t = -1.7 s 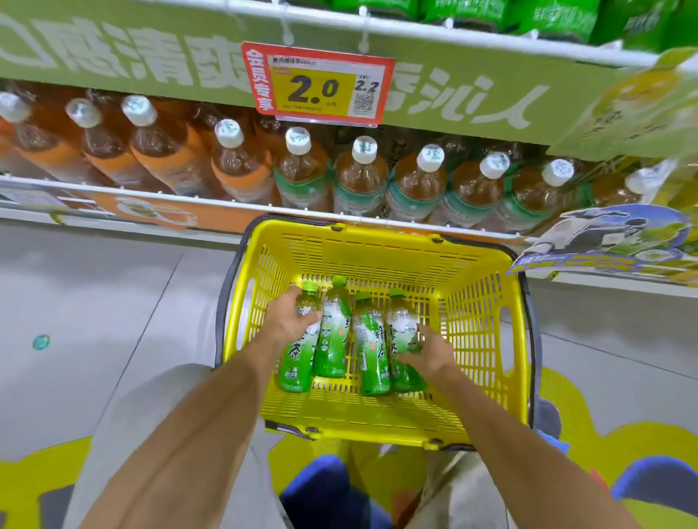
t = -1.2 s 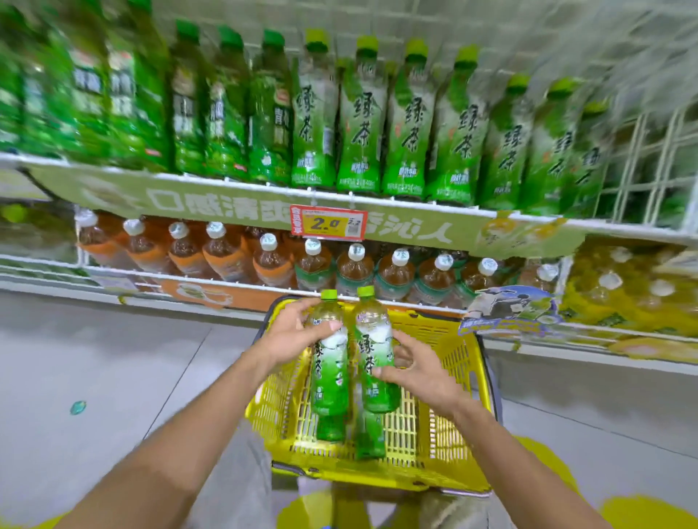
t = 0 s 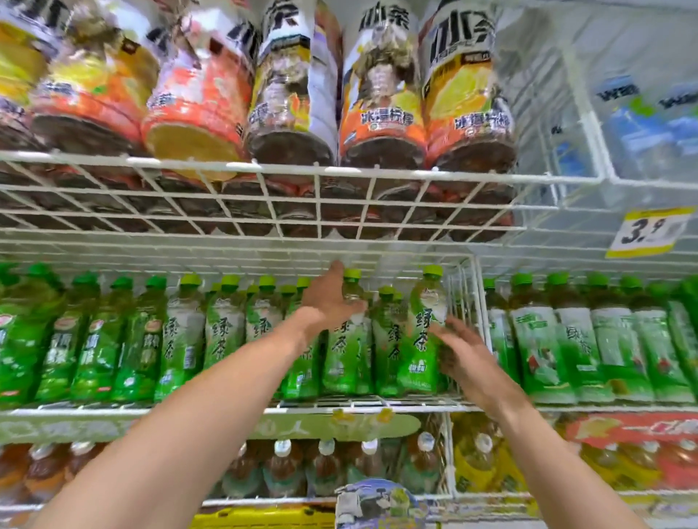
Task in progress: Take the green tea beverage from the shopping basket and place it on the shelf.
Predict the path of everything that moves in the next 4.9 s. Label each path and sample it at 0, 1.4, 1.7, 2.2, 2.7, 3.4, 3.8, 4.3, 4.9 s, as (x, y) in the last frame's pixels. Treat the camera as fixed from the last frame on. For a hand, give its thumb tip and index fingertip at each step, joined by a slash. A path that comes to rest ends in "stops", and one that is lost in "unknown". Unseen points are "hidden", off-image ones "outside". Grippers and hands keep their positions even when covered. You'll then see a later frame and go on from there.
green tea bottle: (347, 336) (336, 352) stops
green tea bottle: outside outside outside outside outside outside outside outside (209, 508)
green tea bottle: outside outside outside outside outside outside outside outside (257, 514)
left hand: (367, 305)/(342, 264) (358, 303)/(338, 273) (303, 334)/(285, 330) (175, 464)/(164, 424) outside outside outside outside (233, 484)/(200, 426)
right hand: (424, 325)/(436, 309) (409, 320)/(430, 304) (365, 332)/(385, 316) (222, 445)/(258, 390) outside outside outside outside (242, 480)/(290, 404)

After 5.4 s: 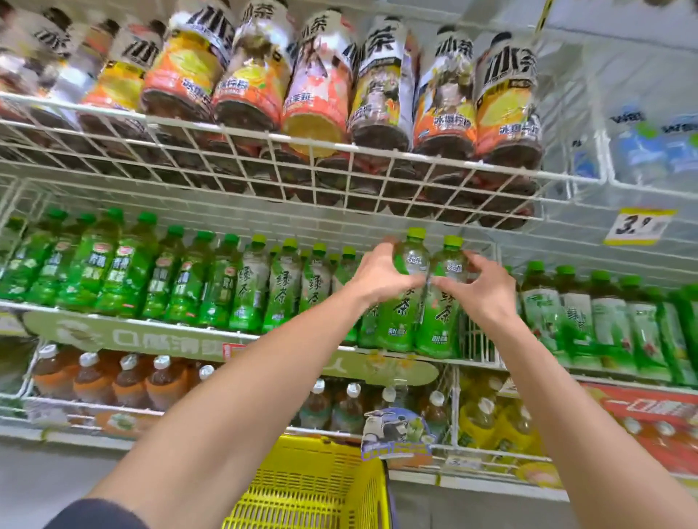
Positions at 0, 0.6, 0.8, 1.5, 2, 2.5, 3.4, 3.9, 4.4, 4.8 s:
green tea bottle: (404, 292) (410, 303) (409, 306) (407, 307) (406, 300) stops
left hand: (428, 277)/(401, 249) (426, 291)/(412, 247) (423, 296)/(417, 252) (419, 295)/(409, 257) (344, 262)/(339, 236) (267, 256)/(261, 238) (264, 269)/(267, 234) (266, 271)/(267, 237) (287, 240)/(281, 221) (290, 265)/(288, 254)
right hand: (432, 278)/(465, 252) (431, 288)/(452, 268) (428, 292)/(450, 272) (425, 292)/(444, 272) (410, 266)/(425, 245) (340, 265)/(350, 244) (332, 273)/(339, 261) (332, 272)/(340, 261) (308, 257)/(317, 230) (303, 272)/(312, 243)

